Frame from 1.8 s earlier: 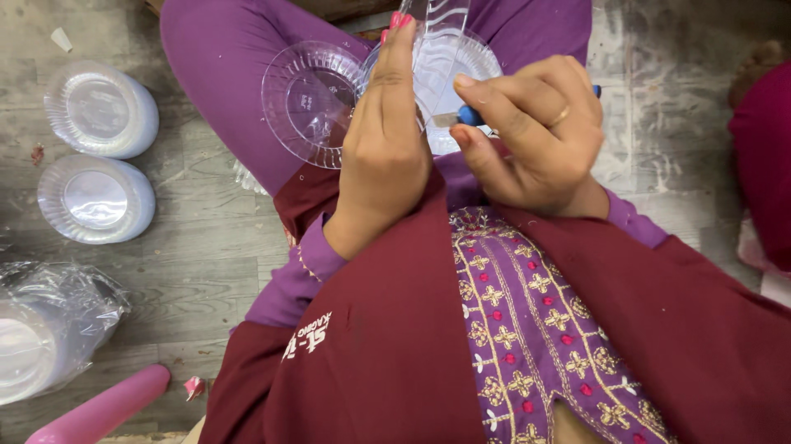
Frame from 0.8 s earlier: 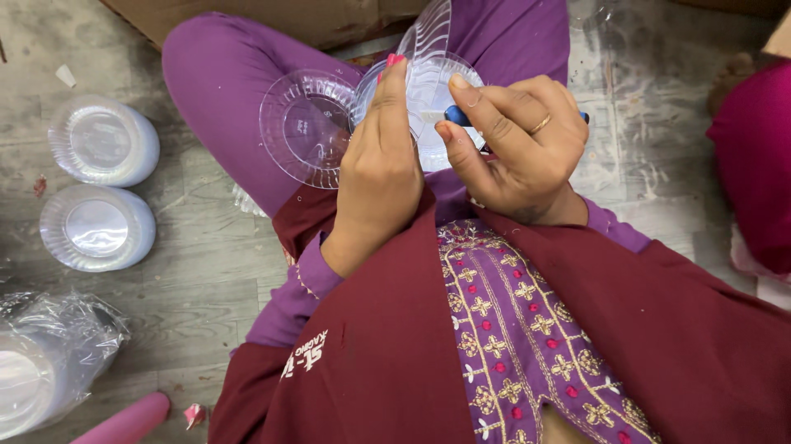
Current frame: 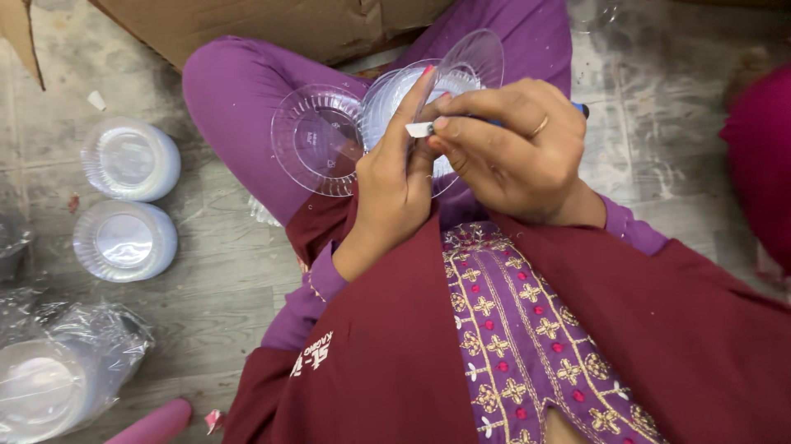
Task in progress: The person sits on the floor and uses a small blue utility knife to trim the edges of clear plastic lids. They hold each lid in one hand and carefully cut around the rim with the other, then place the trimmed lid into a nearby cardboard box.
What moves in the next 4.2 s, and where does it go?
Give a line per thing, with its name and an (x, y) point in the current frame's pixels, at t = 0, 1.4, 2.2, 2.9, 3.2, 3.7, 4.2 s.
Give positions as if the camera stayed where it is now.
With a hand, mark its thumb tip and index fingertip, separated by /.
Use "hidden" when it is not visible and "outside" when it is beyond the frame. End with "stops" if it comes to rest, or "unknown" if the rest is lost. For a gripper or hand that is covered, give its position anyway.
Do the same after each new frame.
blue utility knife: (482, 122) (577, 30) hidden hidden hidden hidden hidden
clear fluted plastic lid: (455, 105) (439, 128) (440, 195) (450, 199) (454, 203) (458, 207) (446, 209)
left hand: (423, 143)/(419, 78) (401, 114)/(403, 102) (463, 151)/(429, 159) (488, 165)/(443, 165) (494, 176)/(450, 170) (500, 185)/(451, 174) (477, 182)/(421, 173)
right hand: (440, 136)/(457, 123) (569, 27)/(558, 21) (450, 91)/(469, 120) (435, 105)/(441, 129) (452, 116)/(460, 138) (471, 124)/(492, 141) (508, 125)/(518, 154)

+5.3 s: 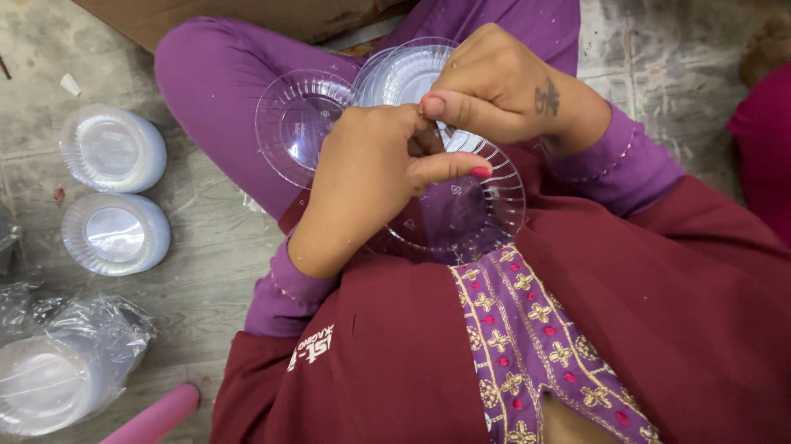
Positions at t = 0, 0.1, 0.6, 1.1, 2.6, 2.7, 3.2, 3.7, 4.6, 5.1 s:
blue utility knife: hidden hidden hidden hidden (477, 145) (481, 141) (521, 91) (467, 104) (500, 129) (485, 118)
clear fluted plastic lid: (450, 195) (450, 194) (427, 194) (439, 197) (448, 205) (448, 206) (422, 195) (426, 196) (433, 198) (420, 193)
left hand: (484, 170)/(429, 157) (480, 169)/(423, 157) (448, 157)/(409, 163) (463, 162)/(418, 162) (477, 172)/(430, 169) (477, 174)/(429, 171) (437, 161)/(392, 161) (452, 158)/(407, 160) (459, 160)/(413, 161) (440, 154)/(402, 162)
right hand: (436, 108)/(461, 121) (446, 112)/(470, 123) (451, 116)/(468, 129) (436, 115)/(456, 128) (478, 125)/(473, 145) (487, 125)/(472, 148) (543, 67)/(495, 111) (461, 120)/(454, 102) (496, 152)/(498, 140) (476, 134)/(482, 122)

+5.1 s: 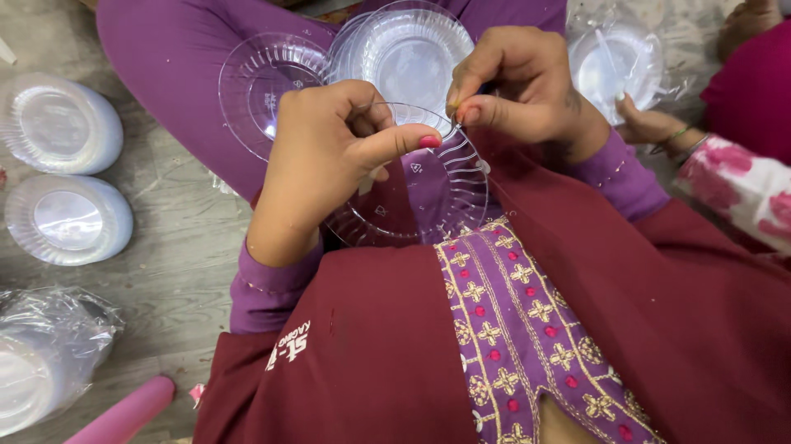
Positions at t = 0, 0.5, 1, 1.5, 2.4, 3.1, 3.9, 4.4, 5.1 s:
blue utility knife: (480, 94) hidden hidden hidden (492, 41) (522, 61) (521, 45) (441, 96) (554, 21)
clear fluted plastic lid: (409, 176) (392, 178) (407, 91) (397, 67) (411, 76) (457, 131) (415, 109) (417, 72) (473, 57)
left hand: (432, 134)/(389, 142) (404, 136)/(374, 150) (361, 54)/(355, 55) (373, 58)/(365, 60) (422, 93)/(413, 75) (435, 117)/(434, 95) (395, 78)/(382, 70) (386, 84)/(395, 52) (295, 63)/(246, 33)
right hand: (470, 112)/(476, 99) (499, 171)/(500, 164) (476, 30)/(464, 28) (456, 23)/(438, 10) (477, 42)/(466, 41) (504, 79)/(496, 79) (500, 51)/(505, 12) (417, 103)/(429, 65) (502, 17)/(509, 7)

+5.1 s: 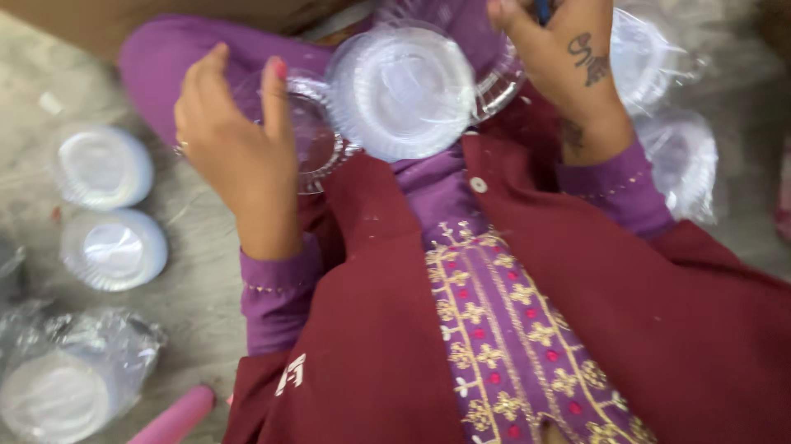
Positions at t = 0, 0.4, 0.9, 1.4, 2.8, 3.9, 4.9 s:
blue utility knife: (543, 10) (481, 28) (452, 28) (348, 156) (369, 121) outside (397, 87)
clear fluted plastic lid: (297, 131) (257, 137) (44, 98) (228, 72) (297, 65) (349, 42) (331, 38)
left hand: (289, 82)/(242, 60) (218, 104)/(187, 86) outside (240, 144)/(232, 145) (296, 135)/(287, 139) (312, 88)/(311, 42) (308, 104)/(287, 49)
right hand: (489, 13)/(496, 2) (458, 53)/(472, 10) (438, 38)/(430, 5) (348, 168)/(322, 123) (368, 130)/(357, 85) (418, 3)/outside (400, 68)/(397, 8)

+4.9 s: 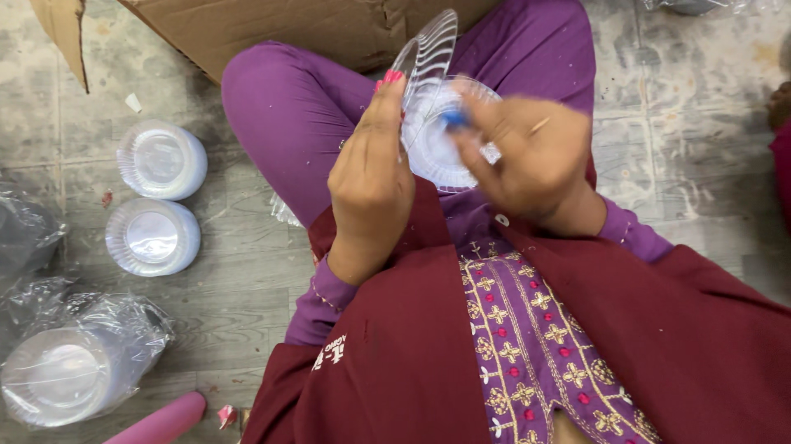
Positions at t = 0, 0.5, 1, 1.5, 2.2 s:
blue utility knife: (462, 120) (459, 135) (544, 30) (477, 115) (485, 115)
clear fluted plastic lid: (423, 76) (422, 81) (434, 89) (431, 95) (435, 97)
left hand: (387, 124)/(388, 79) (388, 134)/(390, 86) (395, 135)/(394, 96) (399, 138)/(399, 97) (399, 137)/(402, 97)
right hand: (466, 107)/(476, 63) (450, 151)/(454, 105) (514, 50)/(533, 4) (470, 122)/(479, 77) (468, 126)/(480, 80)

